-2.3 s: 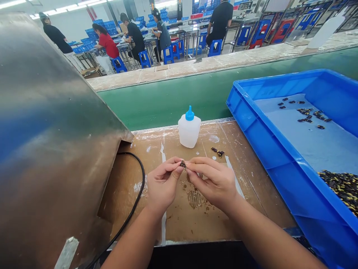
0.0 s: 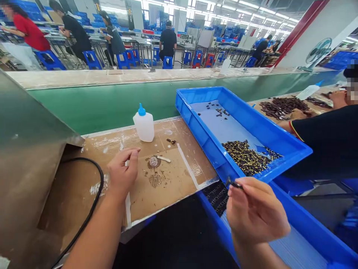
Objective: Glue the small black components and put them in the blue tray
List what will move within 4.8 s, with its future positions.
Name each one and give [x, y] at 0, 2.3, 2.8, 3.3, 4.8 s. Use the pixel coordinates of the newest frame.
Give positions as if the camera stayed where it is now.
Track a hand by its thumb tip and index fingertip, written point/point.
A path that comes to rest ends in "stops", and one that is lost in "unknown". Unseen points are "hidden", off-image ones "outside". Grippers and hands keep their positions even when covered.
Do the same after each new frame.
small black component: [235, 184] [242, 198] hidden hidden hidden
right hand: [224, 183]/[230, 183] [237, 197]/[240, 197] unknown

